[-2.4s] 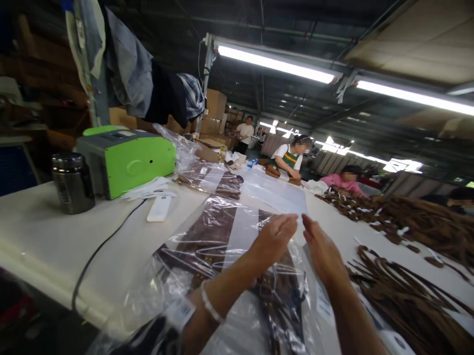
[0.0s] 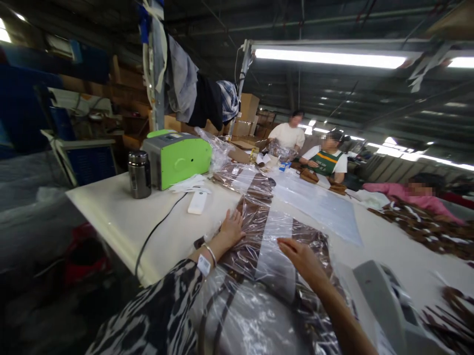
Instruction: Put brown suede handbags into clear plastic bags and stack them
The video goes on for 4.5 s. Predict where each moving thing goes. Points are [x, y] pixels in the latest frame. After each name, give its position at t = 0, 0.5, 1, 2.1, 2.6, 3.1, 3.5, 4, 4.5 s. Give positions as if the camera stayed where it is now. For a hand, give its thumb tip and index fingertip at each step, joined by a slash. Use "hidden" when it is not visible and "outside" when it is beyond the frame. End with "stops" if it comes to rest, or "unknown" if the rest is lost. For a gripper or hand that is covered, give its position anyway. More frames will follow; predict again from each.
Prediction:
small white barcode sticker: [204, 265] [203, 272] [199, 279] [258, 215] [258, 215] [260, 213] [256, 218] hidden hidden
left hand: [245, 234]/[243, 218] [245, 232]/[243, 219] [245, 232]/[243, 219] [251, 246]/[253, 233] [250, 247]/[253, 234] [250, 247]/[253, 233] [250, 247]/[253, 233] [271, 224]/[267, 212] [255, 209]/[251, 199]
right hand: [279, 245]/[275, 242] [207, 274]/[203, 259] [198, 283]/[202, 273] [257, 214]/[258, 211] [256, 216]/[257, 212] [259, 212]/[261, 210] [256, 218]/[257, 215] [287, 210]/[290, 205] [298, 230]/[306, 224]

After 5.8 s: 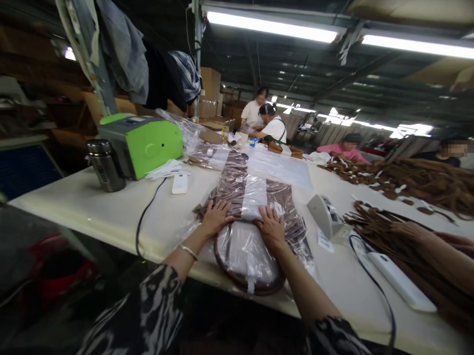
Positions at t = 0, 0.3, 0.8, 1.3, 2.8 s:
left hand: [234, 219]/[233, 207] [225, 231]/[224, 215] [223, 265]/[219, 234] [217, 273]/[221, 260] [242, 283]/[248, 277]
right hand: [257, 222]/[261, 209] [257, 229]/[262, 213] [242, 216]/[245, 203] [257, 281]/[254, 263] [255, 268]/[264, 246]

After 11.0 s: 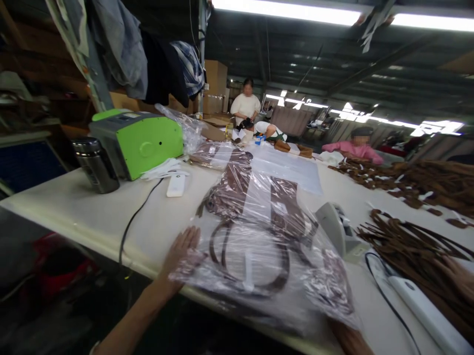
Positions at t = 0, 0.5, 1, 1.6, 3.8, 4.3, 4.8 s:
brown suede handbag in clear plastic bag: [256, 223] [253, 229] [255, 228] [256, 226] [262, 211] [261, 219] [259, 229]
left hand: [204, 247]/[201, 230] [158, 329]/[174, 305] [165, 256]/[163, 254] [205, 240]/[196, 259] [314, 232]/[301, 227] [255, 242]/[261, 225] [247, 305]/[258, 273]

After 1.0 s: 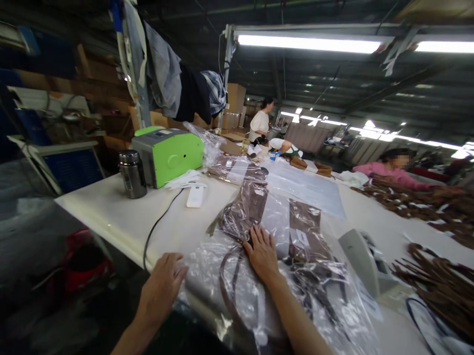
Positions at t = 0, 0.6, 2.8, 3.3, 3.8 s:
brown suede handbag in clear plastic bag: [274, 248] [277, 246] [281, 231] [280, 239] [278, 250]
left hand: [185, 266]/[183, 264] [229, 254]/[217, 274] [341, 262]/[326, 255] [273, 264]/[280, 246] [266, 336]/[277, 300]
right hand: [244, 239]/[249, 226] [227, 257]/[226, 248] unknown

